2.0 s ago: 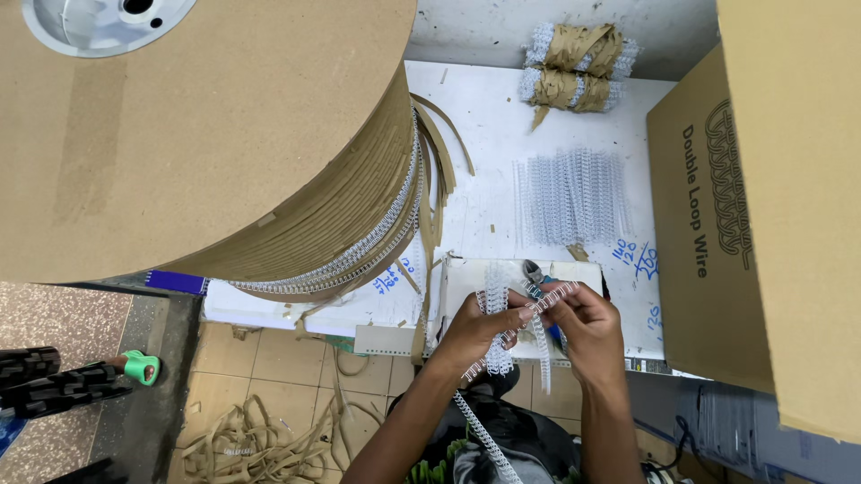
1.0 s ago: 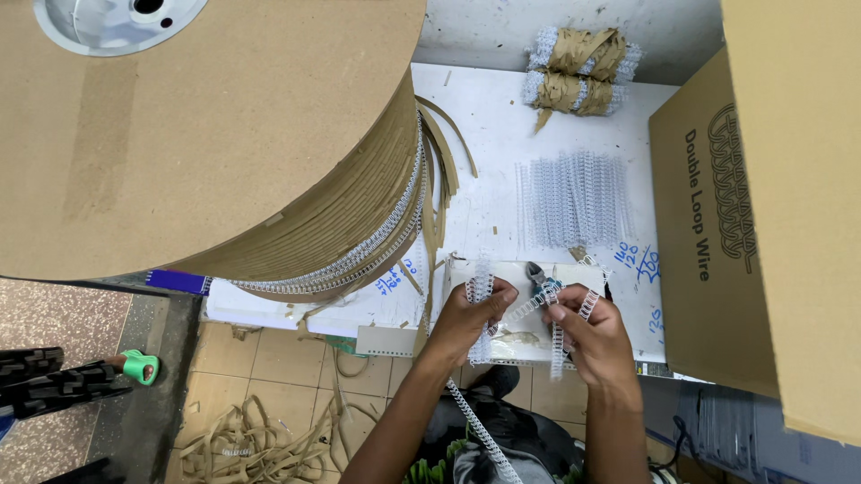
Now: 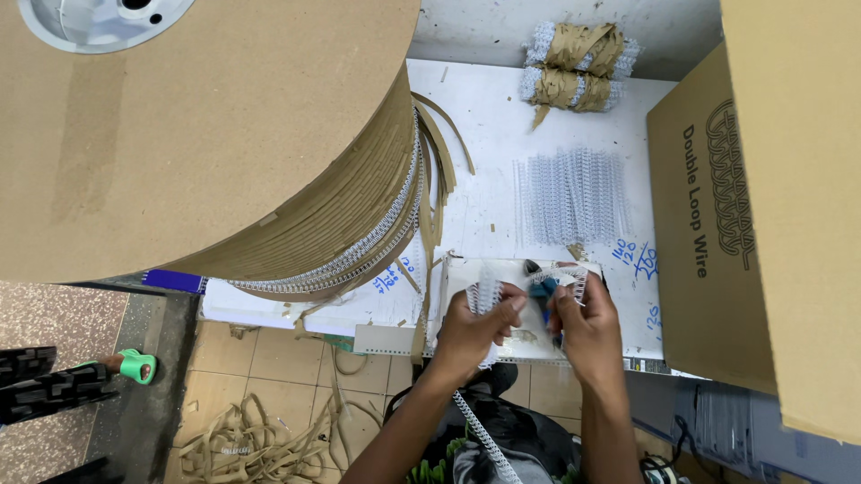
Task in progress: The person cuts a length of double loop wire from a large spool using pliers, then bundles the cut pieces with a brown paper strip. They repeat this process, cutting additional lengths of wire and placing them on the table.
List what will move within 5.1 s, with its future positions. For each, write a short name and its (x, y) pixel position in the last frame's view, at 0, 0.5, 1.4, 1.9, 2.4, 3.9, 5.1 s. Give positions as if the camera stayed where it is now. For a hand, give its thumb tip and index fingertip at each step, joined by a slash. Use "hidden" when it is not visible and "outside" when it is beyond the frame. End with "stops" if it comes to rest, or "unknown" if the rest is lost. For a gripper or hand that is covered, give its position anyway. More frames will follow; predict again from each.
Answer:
bundle of cut white wire pieces: (486, 302) (487, 290) (489, 309) (486, 315) (475, 299) (498, 302) (503, 304)
left hand: (522, 309)/(522, 305) (524, 289)/(511, 284) (525, 302)/(521, 297) (499, 284)/(501, 281) (492, 278)/(488, 273) (534, 315)/(534, 309) (529, 310)/(525, 298)
right hand: (565, 302)/(561, 283) (532, 306)/(523, 270) (593, 283)/(589, 276) (524, 315)/(528, 301) (562, 287)/(551, 301) (553, 329)/(550, 317) (544, 309)/(542, 305)

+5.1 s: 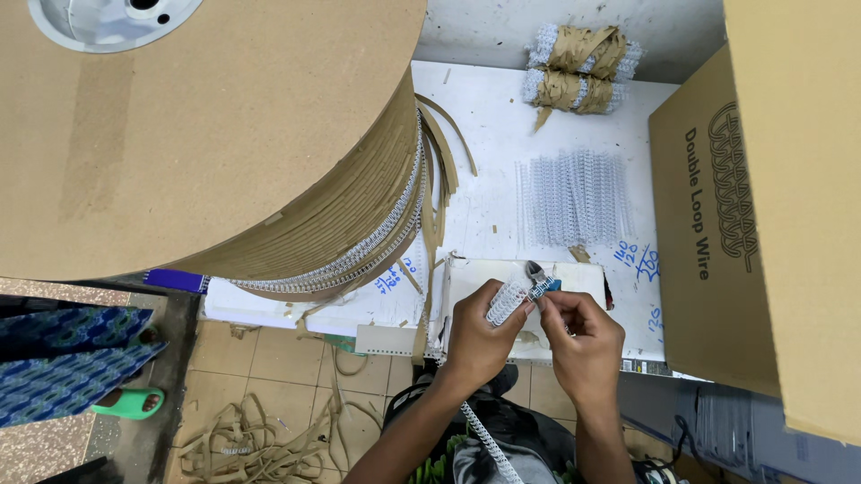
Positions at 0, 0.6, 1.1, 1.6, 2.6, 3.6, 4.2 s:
bundle of cut white wire pieces: (504, 305) (484, 315) (483, 315) (454, 315) (478, 346) (462, 348) (471, 317)
left hand: (530, 311)/(526, 300) (520, 295)/(522, 299) (493, 279)/(500, 280) (466, 280)/(462, 288) (469, 320)/(450, 323) (421, 309)/(431, 316) (500, 329)/(500, 334)
right hand: (545, 311)/(544, 307) (557, 305)/(556, 297) (521, 323)/(523, 315) (500, 319)/(500, 307) (491, 337)/(483, 292) (484, 347)/(473, 332) (488, 351)/(463, 321)

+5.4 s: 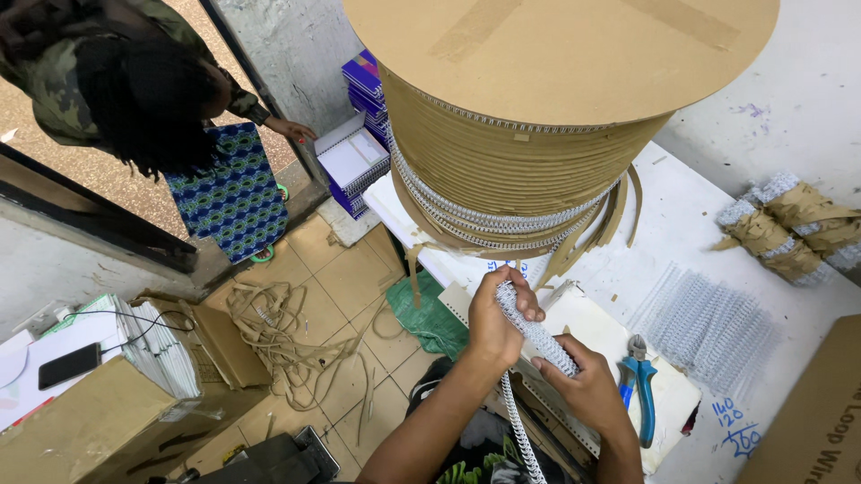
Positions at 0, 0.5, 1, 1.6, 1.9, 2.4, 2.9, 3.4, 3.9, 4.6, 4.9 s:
bundle of cut white wire pieces: (535, 331) (552, 334) (562, 326) (619, 308) (667, 286) (685, 305) (705, 322) (701, 305) (729, 285) (723, 304) (724, 294)
left hand: (509, 276)/(519, 291) (582, 312)/(524, 311) (597, 317)/(569, 311) (643, 300)/(636, 294) (697, 282)/(689, 284) (720, 296)/(677, 287) (736, 313)/(676, 301) (750, 306)/(684, 302) (726, 269)/(715, 281) (734, 288)/(732, 301) (730, 289)/(727, 292)
right hand: (536, 367)/(541, 360) (549, 372)/(544, 351) (558, 364)/(561, 343) (644, 389)/(636, 376) (702, 398)/(693, 389) (742, 387)/(734, 383) (722, 316)/(737, 355) (693, 309)/(724, 332) (733, 266)/(775, 294) (737, 308)/(756, 310) (741, 289)/(758, 287)

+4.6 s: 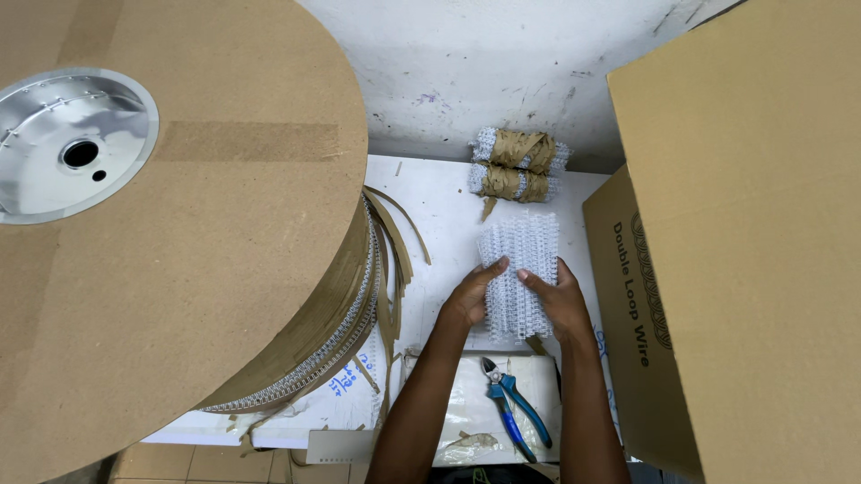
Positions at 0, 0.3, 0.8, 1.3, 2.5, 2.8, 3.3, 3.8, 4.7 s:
bundle of cut white wire pieces: (518, 276) (513, 273) (522, 270) (530, 272) (515, 277) (515, 278) (487, 268) (463, 258) (423, 256)
batch of loose white wire pieces: hidden hidden hidden hidden hidden hidden (584, 276) (571, 288) (561, 306)
left hand: (515, 261)/(522, 264) (513, 265)/(514, 261) (512, 261)/(515, 259) (509, 262)/(514, 259) (499, 243)/(516, 250) (512, 256)/(519, 258) (477, 245)/(510, 250) (442, 229)/(482, 228) (405, 229)/(400, 232)
right hand: (527, 277)/(539, 262) (519, 270)/(528, 252) (538, 263)/(544, 251) (574, 275)/(580, 259) (537, 272)/(544, 256) (531, 274)/(541, 260) (569, 281)/(576, 277) (561, 303)/(592, 290) (480, 291)/(489, 286)

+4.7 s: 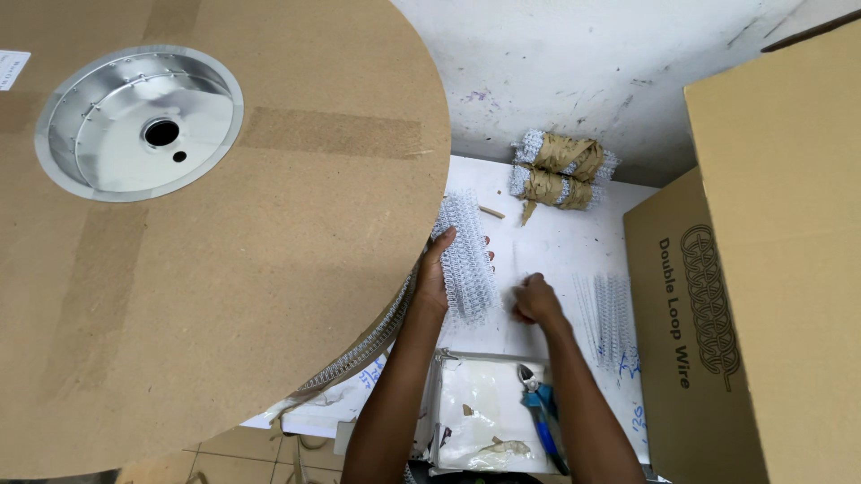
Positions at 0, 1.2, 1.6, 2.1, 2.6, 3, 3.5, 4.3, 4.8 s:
bundle of cut white wire pieces: (464, 258) (465, 262) (474, 259) (489, 294) (513, 319) (495, 325) (481, 319) (488, 341) (510, 358)
left hand: (451, 231)/(440, 232) (458, 238)/(435, 234) (462, 234)/(461, 234) (479, 267)/(493, 269) (517, 304)/(499, 294) (503, 310)/(487, 303) (493, 320)/(484, 297) (488, 341)/(485, 334) (507, 355)/(509, 329)
right hand: (514, 297)/(522, 292) (499, 308)/(511, 304) (488, 297)/(495, 307) (505, 281)/(520, 268) (560, 273)/(541, 287) (471, 362)/(523, 301) (483, 393)/(513, 311) (483, 379)/(517, 310) (527, 351)/(534, 312)

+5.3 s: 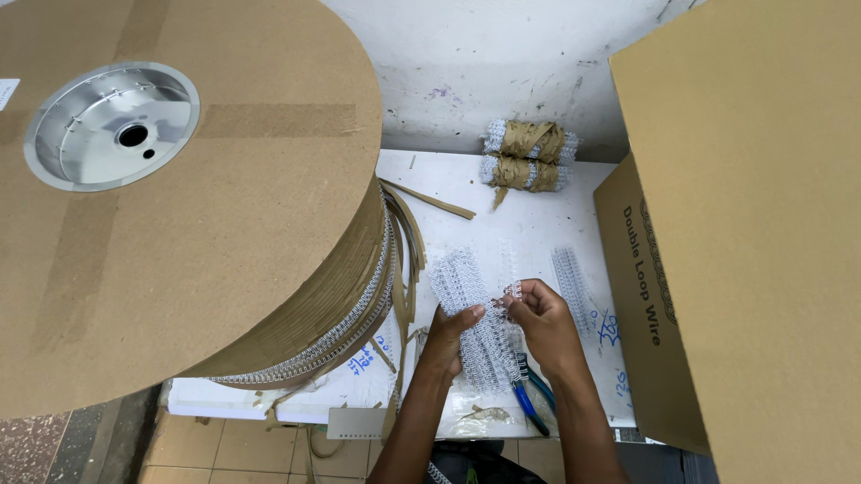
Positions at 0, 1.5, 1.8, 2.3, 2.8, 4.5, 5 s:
bundle of cut white wire pieces: (475, 323) (459, 299) (460, 302) (431, 360) (295, 469) outside outside
left hand: (472, 313)/(464, 287) (469, 310)/(488, 295) (465, 316)/(471, 310) (429, 356)/(429, 345) outside/(288, 425) outside outside/(275, 432)
right hand: (505, 307)/(504, 301) (440, 340)/(489, 292) (450, 343)/(488, 294) (436, 372)/(452, 316) (400, 271)/(396, 243) unknown

